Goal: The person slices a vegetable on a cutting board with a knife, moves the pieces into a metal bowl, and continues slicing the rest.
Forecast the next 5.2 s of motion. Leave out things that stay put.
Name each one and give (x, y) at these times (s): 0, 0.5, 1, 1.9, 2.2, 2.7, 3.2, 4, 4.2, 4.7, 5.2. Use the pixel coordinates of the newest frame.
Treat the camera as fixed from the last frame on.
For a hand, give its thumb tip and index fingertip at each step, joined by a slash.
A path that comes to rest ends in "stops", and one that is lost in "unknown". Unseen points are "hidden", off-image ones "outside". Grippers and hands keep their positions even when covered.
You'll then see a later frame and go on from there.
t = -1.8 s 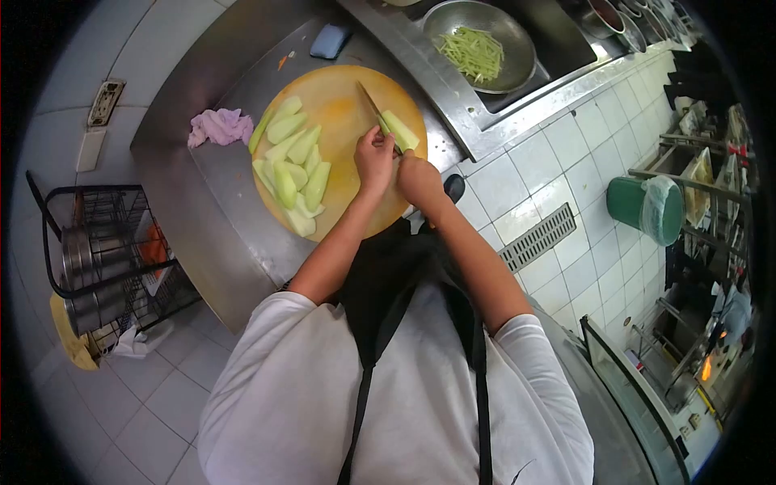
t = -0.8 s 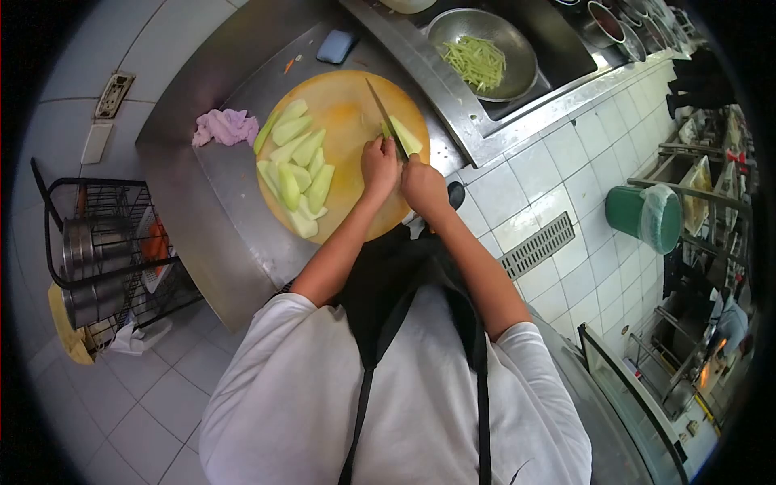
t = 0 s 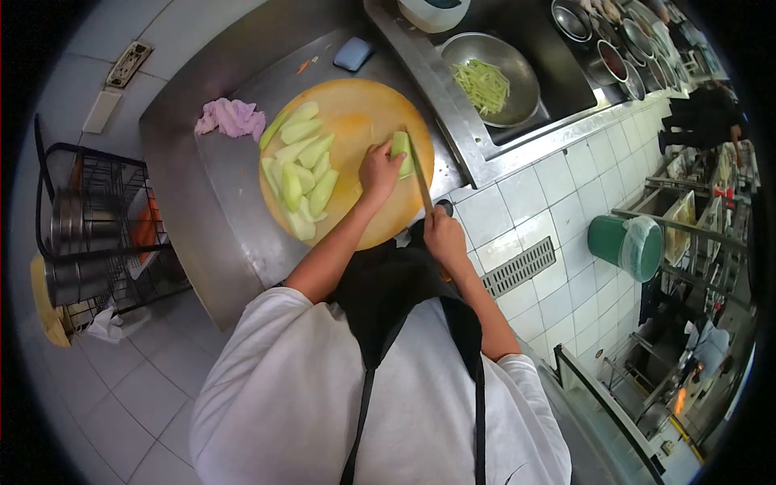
pale green vegetable piece: (400, 145) (399, 145) (389, 144) (372, 143) stops
left hand: (403, 154)/(393, 146) (405, 155)/(395, 149) (406, 158)/(396, 151) (400, 160)/(402, 144) (405, 163)/(408, 145) (403, 161)/(407, 145) (401, 163)/(402, 147) (401, 164)/(401, 152) (401, 164)/(401, 153) stops
right hand: (429, 215)/(436, 219) (434, 224)/(441, 227) (436, 217)/(444, 221) (433, 220)/(438, 225) (434, 226)/(440, 227) (426, 217)/(429, 217) (435, 213)/(439, 215) (432, 211)/(438, 213) (434, 216)/(438, 217) (429, 209)/(433, 209) (428, 202)/(431, 202)

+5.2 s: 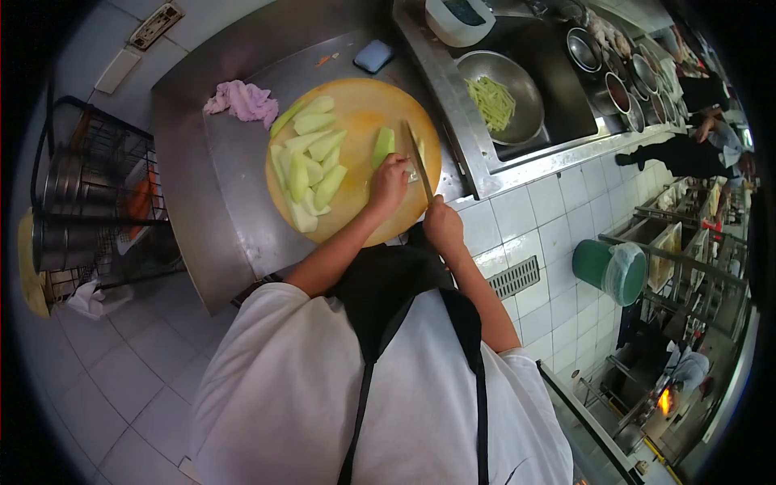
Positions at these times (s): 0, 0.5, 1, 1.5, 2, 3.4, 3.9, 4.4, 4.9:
kitchen knife with yellow handle: (421, 167) (418, 177) (417, 178) (417, 173) (412, 168) (429, 162) (422, 180) (412, 191) (410, 174)
pale green vegetable piece: (384, 144) (384, 144) (384, 144) (384, 144) (384, 144) (386, 145) (390, 164) (396, 169) (395, 170)
left hand: (406, 172)/(407, 160) (406, 174)/(407, 162) (405, 174)/(404, 166) (405, 174)/(403, 170) (405, 172)/(402, 170) (395, 143)/(390, 132) (392, 172)/(388, 152) (395, 181)/(394, 162) (393, 179)/(393, 162)
right hand: (432, 208)/(435, 208) (432, 222)/(435, 221) (430, 221)/(434, 223) (430, 217)/(433, 216) (427, 211)/(431, 210) (435, 204)/(443, 207) (430, 220)/(436, 222) (428, 234)/(433, 232) (423, 218)/(426, 215)

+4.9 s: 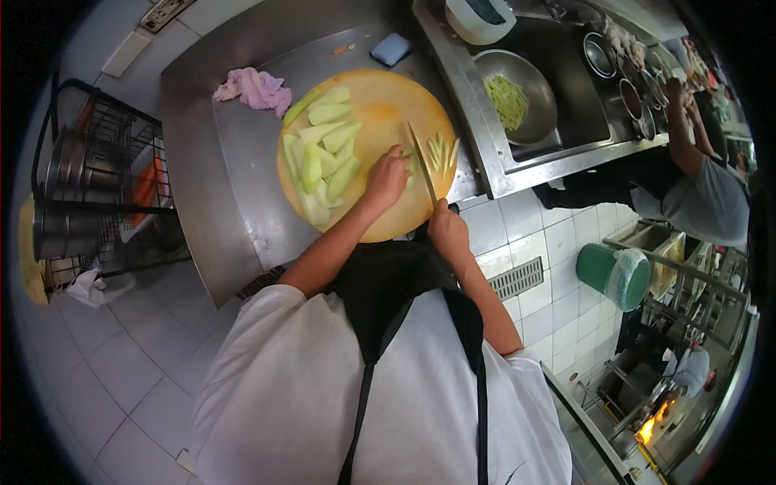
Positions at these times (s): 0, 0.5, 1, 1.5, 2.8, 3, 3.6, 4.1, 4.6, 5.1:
kitchen knife with yellow handle: (426, 170) (426, 187) (420, 167) (422, 181) (416, 173) (418, 171) (418, 181) (419, 177) (411, 174) (417, 183)
right hand: (437, 215)/(441, 212) (443, 233)/(445, 230) (436, 215)/(440, 214) (441, 225)/(444, 224) (434, 218)/(438, 216) (435, 209)/(440, 207) (435, 221)/(438, 221) (434, 216)/(440, 217) (426, 217)/(432, 215) (431, 222)/(436, 225)

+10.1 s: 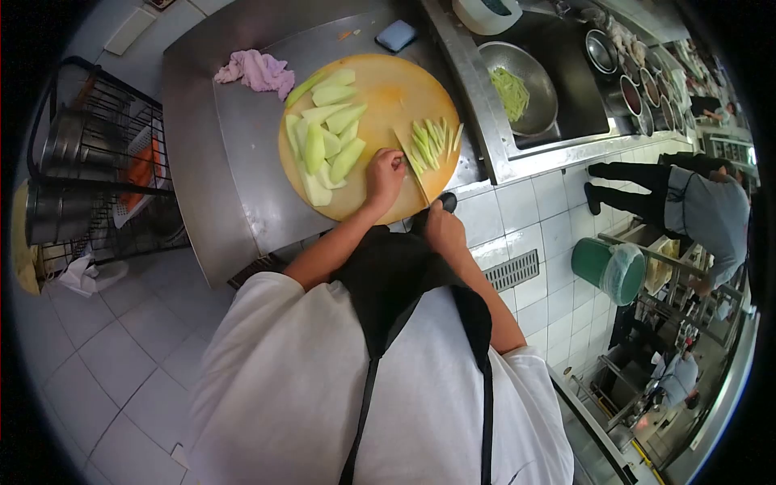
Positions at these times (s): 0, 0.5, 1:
kitchen knife with yellow handle: (413, 171) (440, 167) (559, 168)
bunch of thin vegetable strips: (434, 143) (435, 142) (535, 131)
left hand: (401, 163)/(400, 153) (402, 167)/(401, 150) (540, 144)/(564, 146)
right hand: (433, 215)/(436, 215) (455, 210)/(475, 204) (555, 191)/(577, 187)

